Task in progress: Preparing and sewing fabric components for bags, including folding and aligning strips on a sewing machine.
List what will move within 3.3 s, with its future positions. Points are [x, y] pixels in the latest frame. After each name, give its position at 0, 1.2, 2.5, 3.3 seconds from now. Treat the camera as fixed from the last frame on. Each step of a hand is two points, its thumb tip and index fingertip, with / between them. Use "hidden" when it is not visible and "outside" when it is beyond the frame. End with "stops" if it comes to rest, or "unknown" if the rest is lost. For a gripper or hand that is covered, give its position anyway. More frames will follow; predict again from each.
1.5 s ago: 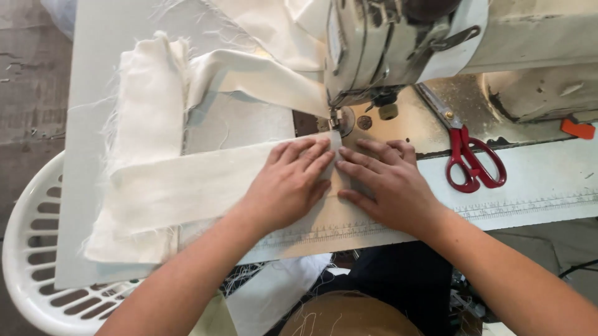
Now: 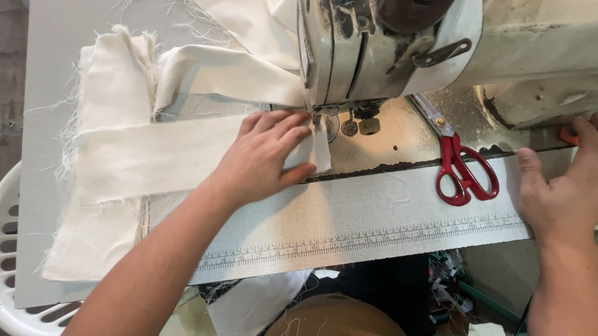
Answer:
white fabric strip: [196, 154] [200, 98] [259, 40] [259, 40]
frayed white fabric strip: [110, 121] [110, 121] [96, 148] [98, 148]
left hand: [316, 168]/[311, 131] [106, 222]/[53, 193] [114, 239]/[96, 228] [95, 221]/[88, 229]
right hand: [526, 148]/[571, 121] [206, 132]/[204, 113] [177, 186]/[178, 173] [184, 203]/[188, 192]

